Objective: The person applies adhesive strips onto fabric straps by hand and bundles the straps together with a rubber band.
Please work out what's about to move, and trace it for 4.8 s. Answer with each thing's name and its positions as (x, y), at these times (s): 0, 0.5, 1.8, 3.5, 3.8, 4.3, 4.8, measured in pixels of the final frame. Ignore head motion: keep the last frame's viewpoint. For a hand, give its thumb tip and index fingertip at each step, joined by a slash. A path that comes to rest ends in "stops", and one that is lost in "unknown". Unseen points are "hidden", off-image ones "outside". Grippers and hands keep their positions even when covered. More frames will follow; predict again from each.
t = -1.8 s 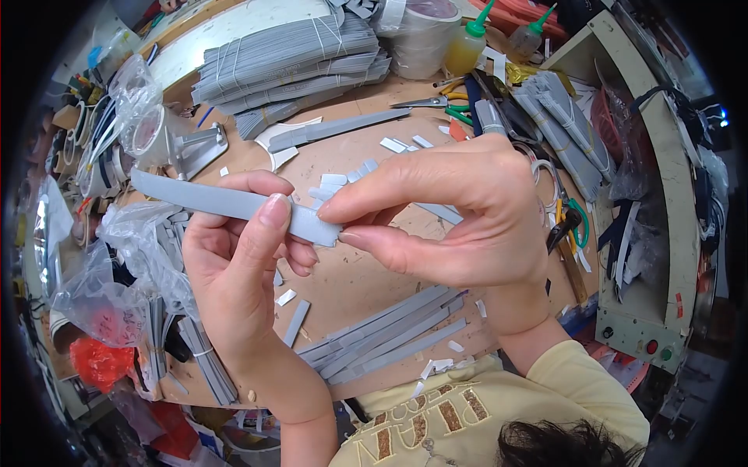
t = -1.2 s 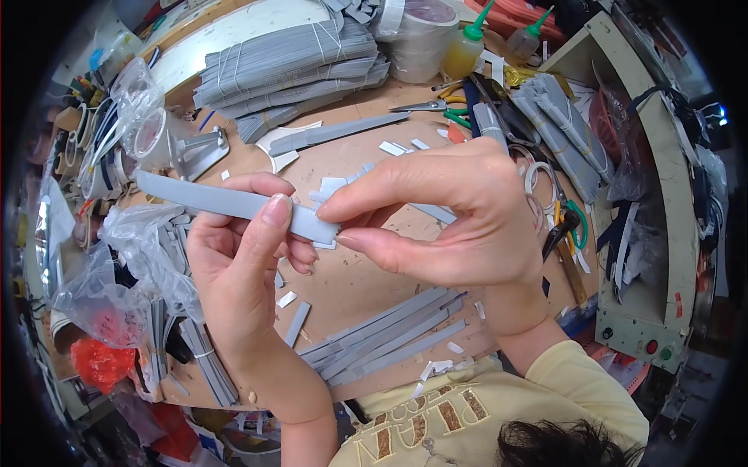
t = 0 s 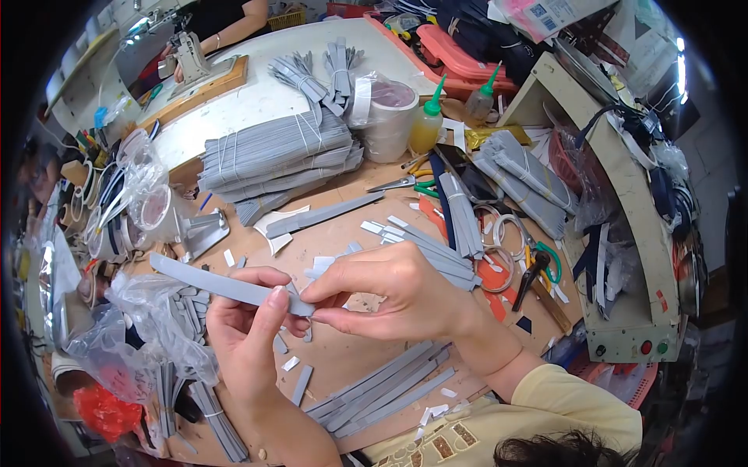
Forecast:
long gray fabric strap: (229, 287) (222, 286) (195, 296) (278, 346) (301, 348) (384, 350) (379, 339)
left hand: (281, 292)/(281, 277) (275, 291)/(274, 275) (194, 299)/(201, 284) (284, 348)/(291, 342) (309, 349)/(314, 341) (433, 392)/(435, 389) (368, 372)/(366, 368)
right hand: (330, 316)/(314, 303) (327, 311)/(311, 300) (449, 336)/(448, 335) unknown

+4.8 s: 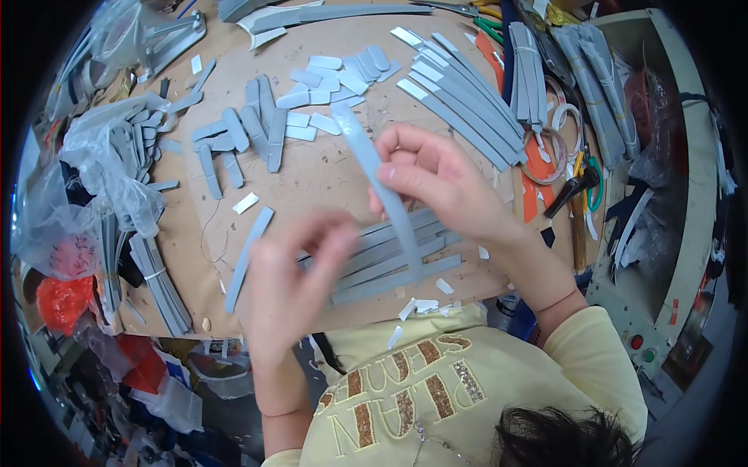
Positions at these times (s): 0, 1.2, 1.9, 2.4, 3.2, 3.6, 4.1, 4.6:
long gray fabric strap: (383, 187) (399, 259) (427, 307) (402, 289) (368, 226) (381, 223) (383, 257) (419, 261)
short gray strap piece: hidden (341, 301) (353, 337) (332, 309) (306, 269) (311, 265) (334, 300) (370, 337)
small gray adhesive tab: hidden hidden hidden hidden (316, 125) (316, 126) (366, 226) (388, 327)
left hand: (351, 236)/(349, 228) (355, 299)/(365, 286) (373, 342)/(378, 327) (357, 320)/(363, 301) (316, 273)/(321, 267) (331, 261)/(334, 255) (341, 308)/(346, 284) (381, 347)/(383, 319)
right hand: (381, 178)/(367, 172) (410, 270)/(406, 273) (409, 323)/(417, 322) (399, 296)/(391, 292) (336, 125)/(341, 117) (335, 123)/(337, 121) (396, 211)/(384, 199) (429, 314)/(424, 317)

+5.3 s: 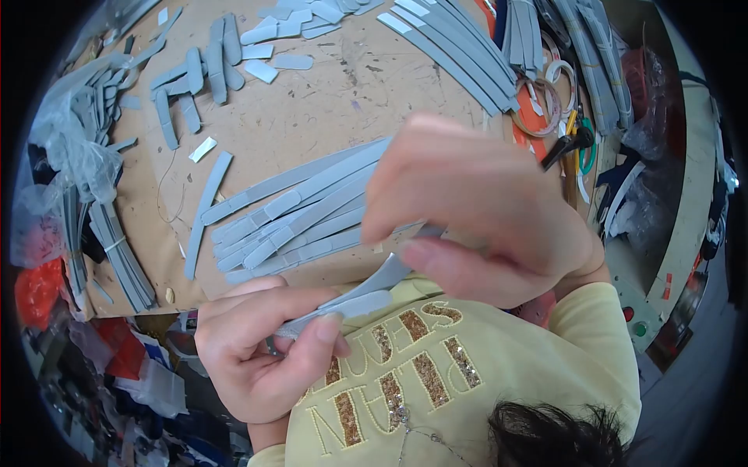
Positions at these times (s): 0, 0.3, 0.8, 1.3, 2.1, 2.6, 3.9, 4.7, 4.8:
long gray fabric strap: (411, 250) (403, 295) (393, 303) (376, 261) (334, 158) hidden hidden hidden hidden
short gray strap piece: (298, 327) (305, 328) (336, 323) (279, 260) (184, 117) hidden hidden hidden hidden
small gray adhesive tab: (356, 306) (364, 312) (377, 306) (332, 254) (237, 133) hidden hidden hidden hidden
left hand: (344, 322)/(342, 297) (347, 329)/(348, 304) (374, 319)/(379, 304) (353, 296)/(351, 281) (278, 188)/(278, 148) (273, 179)/(267, 137) (329, 239)/(324, 211) (204, 192)/(202, 148) (152, 151)/(155, 83)
right hand: (403, 240)/(397, 245) (432, 275)/(425, 286) (425, 293)/(426, 297) (408, 277)/(425, 281) (369, 163)/(315, 178) unknown

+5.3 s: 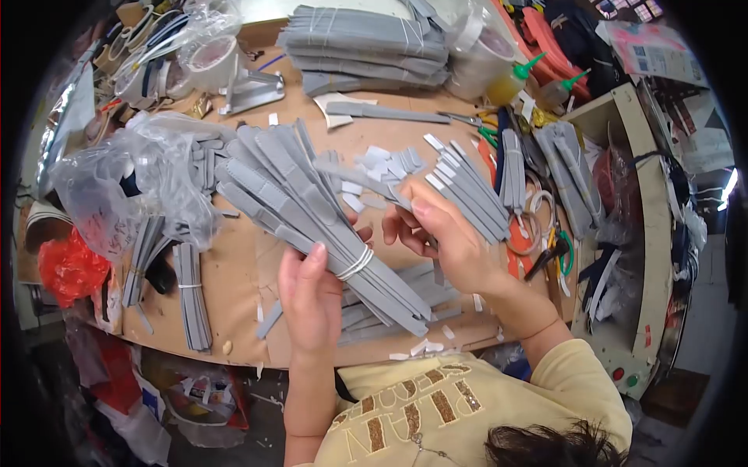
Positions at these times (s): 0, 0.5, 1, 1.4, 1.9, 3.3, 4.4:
long gray fabric strap: (409, 210) (428, 252) (409, 267) (425, 261) hidden hidden (436, 227)
short gray strap piece: (335, 169) (393, 146) (360, 170) hidden hidden hidden hidden
small gray adhesive tab: (372, 186) (404, 179) (371, 197) hidden hidden hidden hidden
rubber-banded bundle of gray straps: (327, 233) (330, 264) (320, 282) (318, 271) (427, 35) (495, 4) (495, 4)
rubber-banded bundle of gray straps: outside outside outside outside outside (265, 70) (389, 149)
left hand: (316, 245)/(327, 212) (304, 266)/(330, 231) (283, 275)/(320, 225) (288, 273)/(320, 223) (354, 175)/(359, 135) (311, 208)/(306, 169) (392, 198)/(368, 182)
right hand: (395, 230)/(398, 214) (417, 207)/(408, 205) (380, 219)/(374, 220) (389, 226)/(378, 216) (423, 65)/(450, 54) (337, 117)/(357, 100) (426, 229)/(422, 222)

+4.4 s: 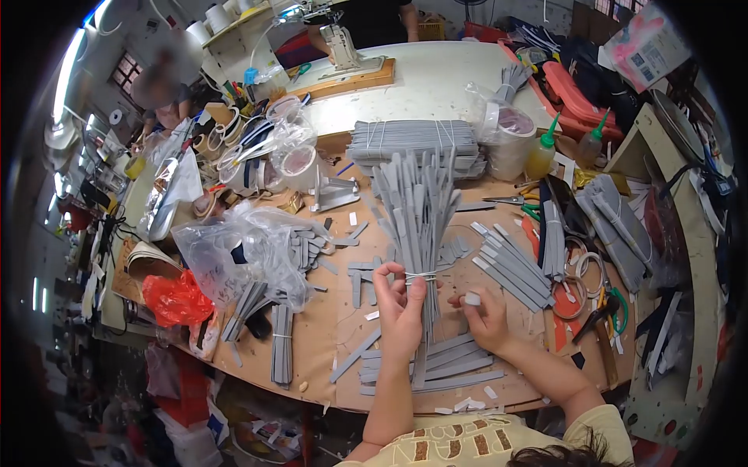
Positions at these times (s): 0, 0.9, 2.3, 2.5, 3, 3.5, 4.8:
long gray fabric strap: (472, 300) (468, 277) (440, 169) (487, 149) (488, 142) (483, 148) (455, 151)
short gray strap piece: hidden (468, 231) (505, 91) (564, 70) (576, 62) (565, 60) (498, 41)
small gray adhesive tab: hidden (468, 250) (484, 114) (540, 94) (537, 93) (537, 87) (483, 84)
rubber-banded bundle of gray straps: (417, 245) (416, 254) (379, 236) (407, 207) (422, 207) (421, 202) (432, 216)
left hand: (422, 279)/(408, 268) (426, 288)/(409, 281) (392, 277)/(371, 272) (433, 244)/(403, 240) (437, 238)/(415, 237) (439, 237)/(419, 236) (421, 219)/(417, 229)
right hand: (464, 302)/(461, 296) (462, 298)/(459, 306) (412, 190)/(409, 204) (464, 157)/(457, 168) (448, 178)/(451, 171) (445, 178)/(446, 174) (437, 187)/(441, 190)

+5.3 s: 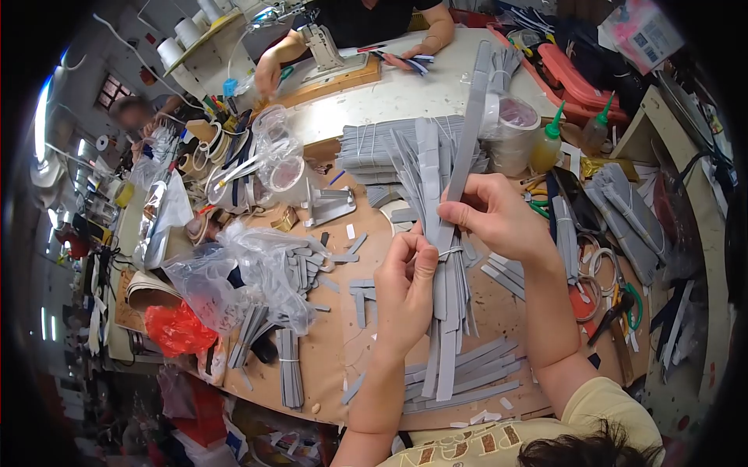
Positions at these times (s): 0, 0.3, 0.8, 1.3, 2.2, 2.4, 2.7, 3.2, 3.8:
long gray fabric strap: (462, 163) (461, 164) (454, 164) (454, 168) (411, 188) (404, 174) (408, 190) hidden hidden
short gray strap piece: (483, 58) (477, 58) (459, 65) (449, 60) (392, 91) (368, 92) hidden hidden hidden
small gray adhesive tab: (477, 91) (472, 89) (458, 94) (451, 93) (398, 123) (382, 124) hidden hidden hidden
rubber-banded bundle of gray straps: (442, 239) (444, 240) (441, 240) (443, 237) (423, 214) (420, 214) (419, 216) (386, 217) (458, 129)
left hand: (434, 246)/(432, 261) (437, 248)/(435, 260) (433, 251)/(430, 256) (450, 269)/(429, 237) (427, 256)/(406, 224) (431, 255)/(412, 225) (415, 246)/(402, 221) (371, 240)/(358, 220) (365, 239)/(350, 206)
right hand: (444, 212)/(447, 217) (446, 221)/(446, 221) (442, 225)/(442, 224) (444, 225)/(450, 226) (419, 223)/(436, 231) (420, 212)/(436, 221) (419, 215)/(435, 224) (407, 249)/(408, 228) (467, 160)/(463, 151)

